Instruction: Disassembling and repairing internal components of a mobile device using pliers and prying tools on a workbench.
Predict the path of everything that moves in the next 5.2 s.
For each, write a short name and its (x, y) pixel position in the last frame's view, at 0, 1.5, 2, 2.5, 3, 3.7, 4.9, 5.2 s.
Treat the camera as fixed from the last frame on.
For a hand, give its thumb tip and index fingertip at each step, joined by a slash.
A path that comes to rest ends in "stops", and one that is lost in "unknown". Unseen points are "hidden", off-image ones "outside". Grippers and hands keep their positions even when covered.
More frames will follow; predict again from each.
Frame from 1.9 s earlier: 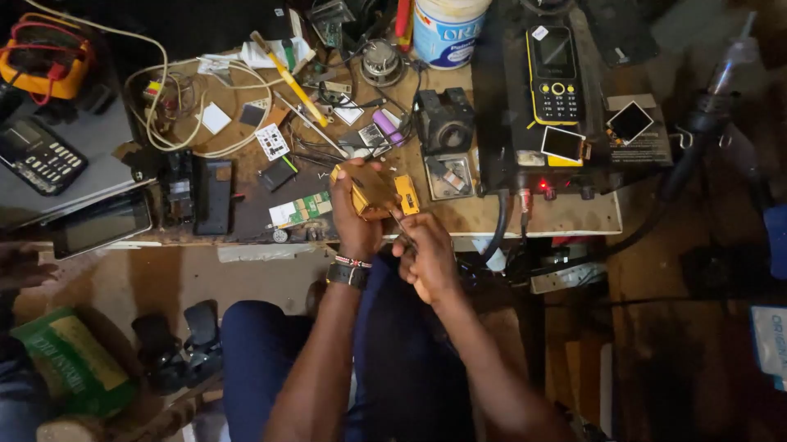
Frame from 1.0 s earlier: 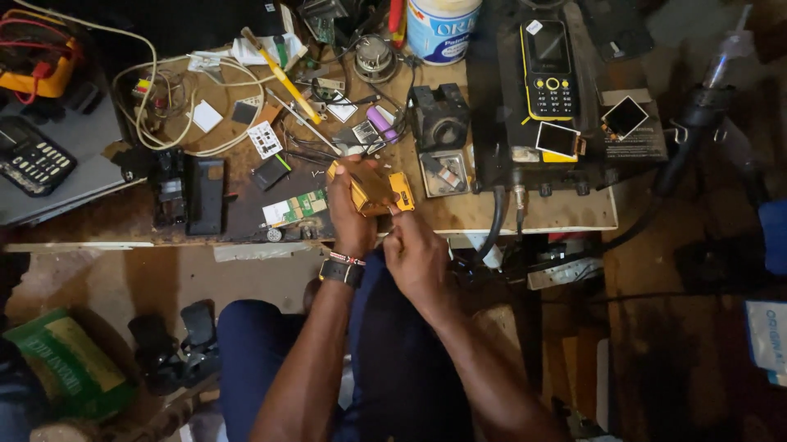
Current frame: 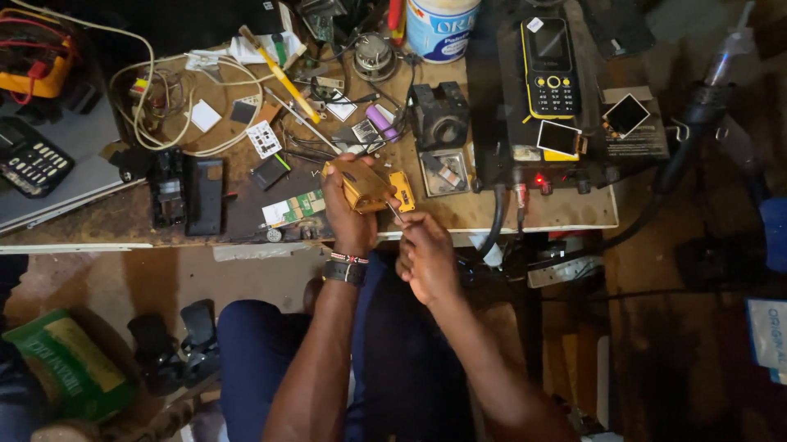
small black-handled screwdriver: (400, 221) (408, 234) (394, 218) (405, 232) (399, 224) (399, 229) (400, 239) (396, 230)
right hand: (403, 225)/(399, 219) (401, 213)/(398, 218) (392, 237)/(398, 234) (402, 225)/(394, 225) (399, 231)/(398, 223) (401, 225)/(386, 225) (411, 221)/(387, 215) (401, 227)/(400, 223)

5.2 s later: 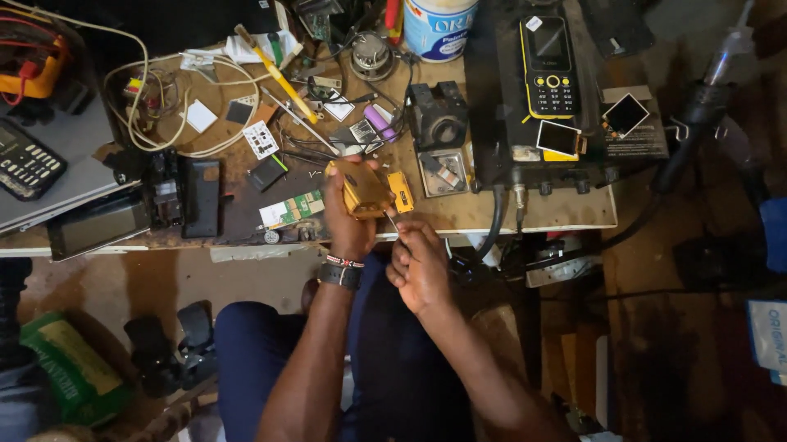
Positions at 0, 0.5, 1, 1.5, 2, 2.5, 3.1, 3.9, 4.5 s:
right hand: (402, 229)/(401, 225) (397, 238)/(392, 233) (399, 220)/(390, 220) (395, 236)/(391, 228) (396, 223)/(384, 224) (396, 225)/(391, 229) (398, 236)/(395, 234) (398, 227)/(388, 228) (407, 217)/(385, 229)

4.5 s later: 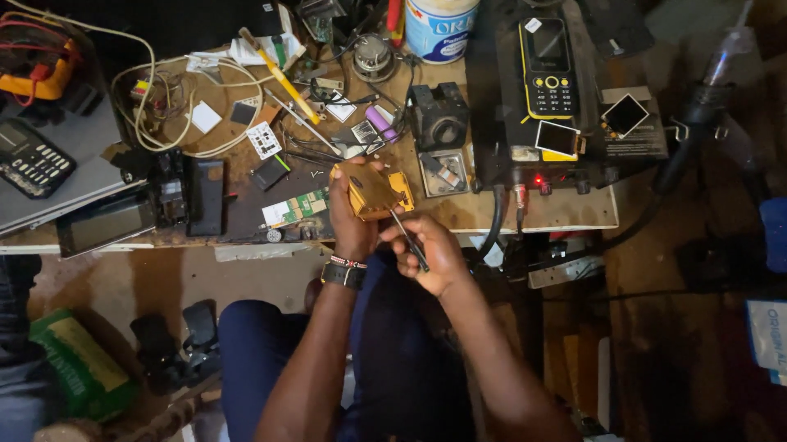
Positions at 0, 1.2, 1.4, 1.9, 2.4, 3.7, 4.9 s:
yellow device casing: (370, 190) (368, 191) (368, 191) (369, 189) (387, 192) (373, 191) (378, 197)
small black-handled screwdriver: (409, 241) (399, 224) (409, 242) (400, 223) (424, 208) (410, 219) (412, 226)
left hand: (339, 172)/(360, 161) (342, 173)/(361, 158) (340, 176)/(358, 160) (343, 171)/(363, 156) (363, 177)/(361, 167) (394, 214)/(361, 153) (399, 220)/(371, 160)
right hand: (408, 217)/(386, 228) (397, 226)/(391, 225) (406, 226)/(391, 231) (404, 234)/(394, 233) (421, 211)/(414, 202) (412, 220)/(404, 213) (418, 234)/(405, 233)

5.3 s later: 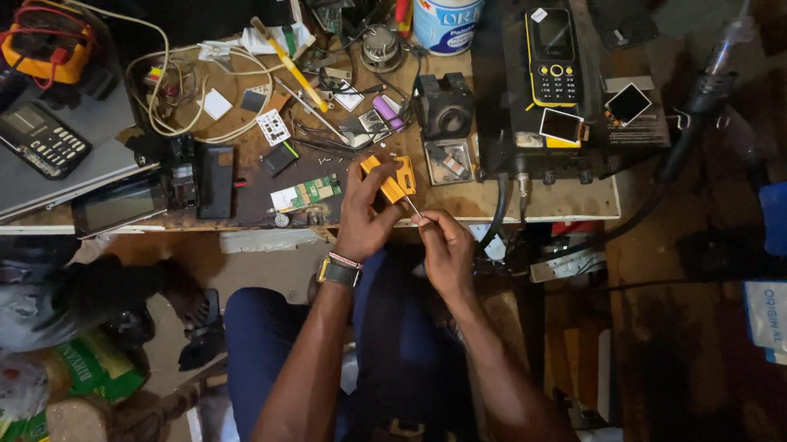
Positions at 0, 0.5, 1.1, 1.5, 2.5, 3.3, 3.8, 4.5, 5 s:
small black-handled screwdriver: (418, 212) (419, 212) (416, 209) (424, 208) (435, 220) (433, 213) (435, 217) (430, 216) (422, 207)
left hand: (405, 207)/(400, 167) (406, 204)/(412, 187) (407, 204)/(414, 191) (414, 202)/(419, 189) (415, 200)/(416, 195) (418, 201)/(414, 189) stops
right hand: (424, 218)/(412, 216) (427, 219)/(425, 213) (421, 220)/(418, 227) (434, 210)/(437, 201) (445, 215)/(440, 246) (449, 210)/(437, 221) (432, 216)/(436, 216) (419, 211)/(427, 212) (431, 206)/(426, 208)

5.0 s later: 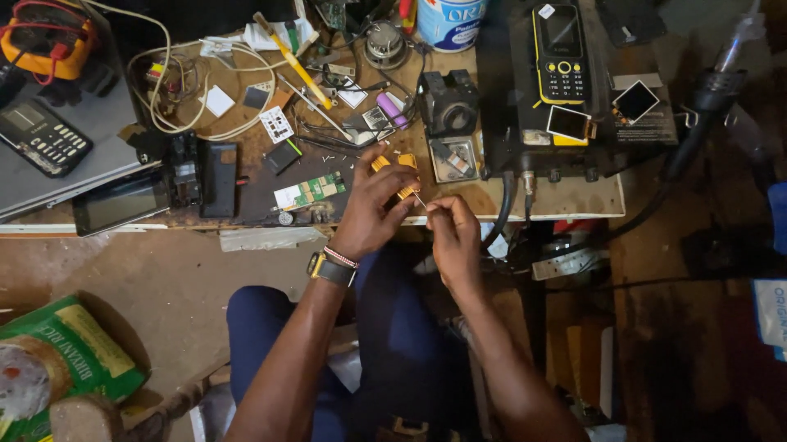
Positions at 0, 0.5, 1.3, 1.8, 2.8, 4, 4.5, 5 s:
small black-handled screwdriver: (425, 206) (426, 205) (443, 210) (439, 212) stops
right hand: (434, 206)/(429, 208) (424, 211)/(425, 204) (466, 209)/(455, 211) (457, 212)/(453, 207) (446, 211)/(442, 217) (436, 212)/(442, 205) (434, 211)/(434, 208) (426, 213)/(438, 203)

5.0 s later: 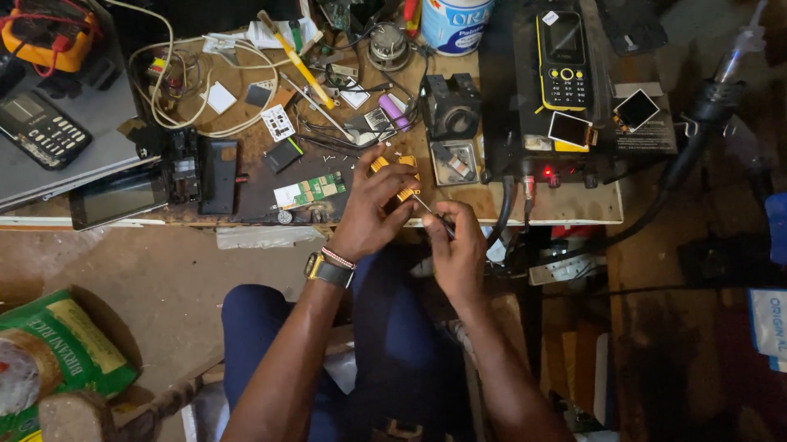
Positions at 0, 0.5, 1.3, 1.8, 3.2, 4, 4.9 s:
yellow device casing: (395, 177) (394, 177) (403, 203) (404, 198) (381, 183) stops
left hand: (418, 201)/(417, 187) (412, 204)/(420, 185) (416, 229)/(398, 163) (416, 227)/(395, 169) (405, 200)/(391, 176) (408, 202)/(399, 176) (409, 204)/(399, 178)
right hand: (427, 213)/(439, 204) (422, 211)/(429, 200) (425, 205)/(425, 207) (426, 205)/(424, 207) (440, 218)/(443, 204) (428, 217)/(419, 213) (424, 216)/(420, 206)

